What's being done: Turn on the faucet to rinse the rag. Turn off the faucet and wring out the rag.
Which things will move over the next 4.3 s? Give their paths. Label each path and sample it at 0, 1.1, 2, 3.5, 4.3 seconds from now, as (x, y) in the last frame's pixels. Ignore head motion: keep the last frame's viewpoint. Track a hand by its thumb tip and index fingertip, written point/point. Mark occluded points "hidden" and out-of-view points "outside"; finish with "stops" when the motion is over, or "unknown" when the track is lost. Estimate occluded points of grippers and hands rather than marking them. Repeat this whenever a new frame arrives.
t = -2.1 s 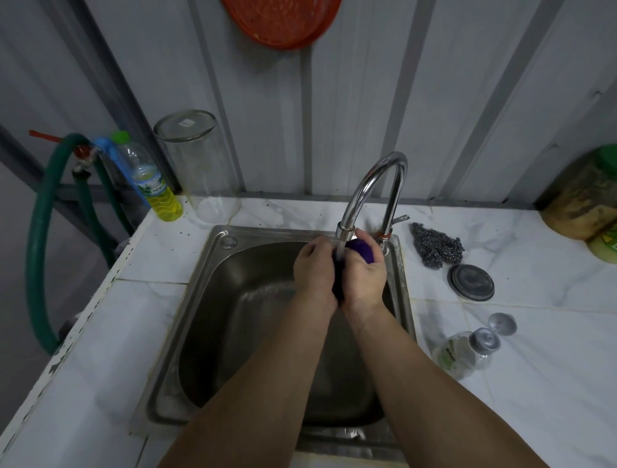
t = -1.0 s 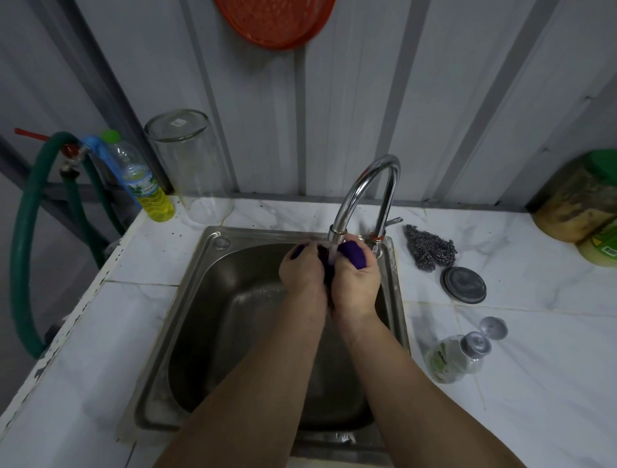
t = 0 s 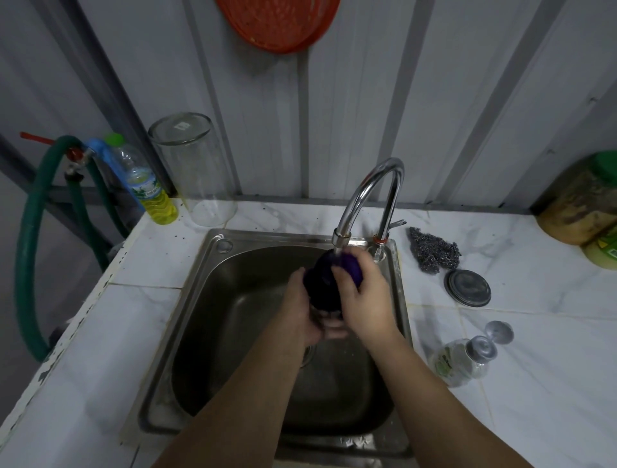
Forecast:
purple rag: (331, 280) (319, 269) (345, 297) (347, 302) (343, 287)
left hand: (308, 267)/(339, 280) (316, 258)/(326, 271) (330, 268)/(351, 273) (355, 292)/(355, 288) (341, 277)/(353, 278)
right hand: (336, 273)/(333, 257) (306, 269)/(303, 288) (348, 248)/(348, 269) (339, 284)/(349, 282) (402, 218)/(400, 215)

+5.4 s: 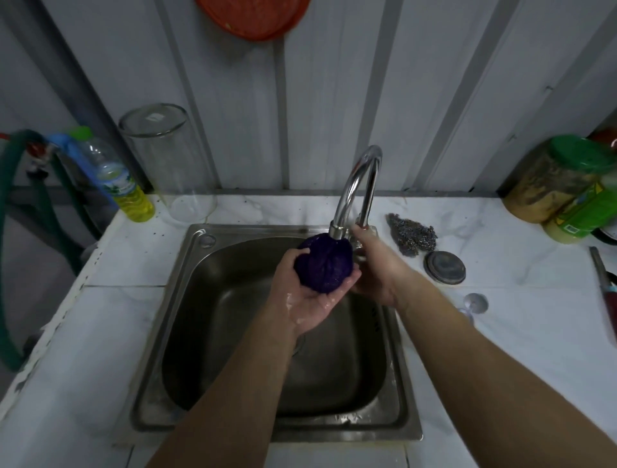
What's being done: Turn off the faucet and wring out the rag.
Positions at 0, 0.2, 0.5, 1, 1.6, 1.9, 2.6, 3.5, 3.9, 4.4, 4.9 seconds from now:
purple rag: (324, 262) (328, 278) (320, 292) (321, 258) (332, 282) (343, 301) (330, 258) (324, 289) (319, 281) (303, 289) (327, 295)
left hand: (320, 251)/(340, 257) (315, 267)/(353, 275) (326, 271)/(349, 294) (335, 305)/(330, 304) (342, 274)/(361, 303) (365, 297)/(362, 317) (349, 302)/(335, 293) (290, 242)/(310, 258) (294, 256)/(307, 261) (304, 249)/(298, 255) (327, 287)/(329, 279)
right hand: (350, 228)/(328, 248) (350, 246)/(309, 257) (305, 266)/(303, 270) (304, 274)/(307, 261) (351, 245)/(314, 262) (321, 263)/(323, 259) (322, 251)/(322, 267) (332, 272)/(322, 270) (344, 250)/(329, 261) (331, 276)/(337, 267) (351, 255)/(347, 234)

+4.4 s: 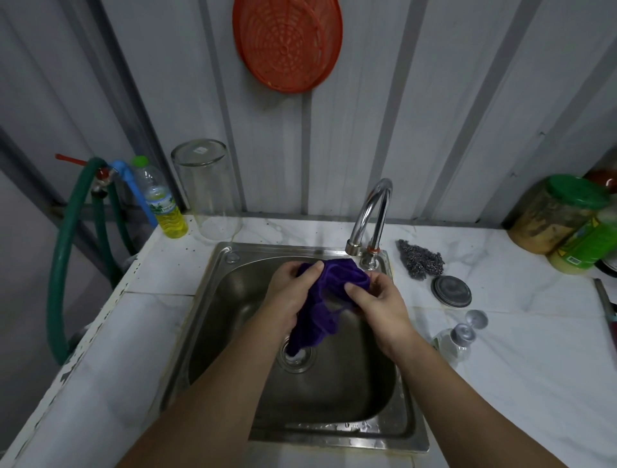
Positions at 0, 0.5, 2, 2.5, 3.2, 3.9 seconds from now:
purple rag: (321, 299) (343, 302) (315, 350) (341, 336) outside outside
left hand: (323, 263)/(318, 269) (344, 294)/(345, 291) (318, 333)/(320, 300) (342, 295)/(325, 297) (506, 443)/(494, 429) (503, 437)/(496, 433)
right hand: (346, 288)/(352, 281) (365, 268)/(362, 249) (334, 358)/(336, 328) (345, 339)/(359, 316) outside/(542, 439) (542, 465)/(551, 461)

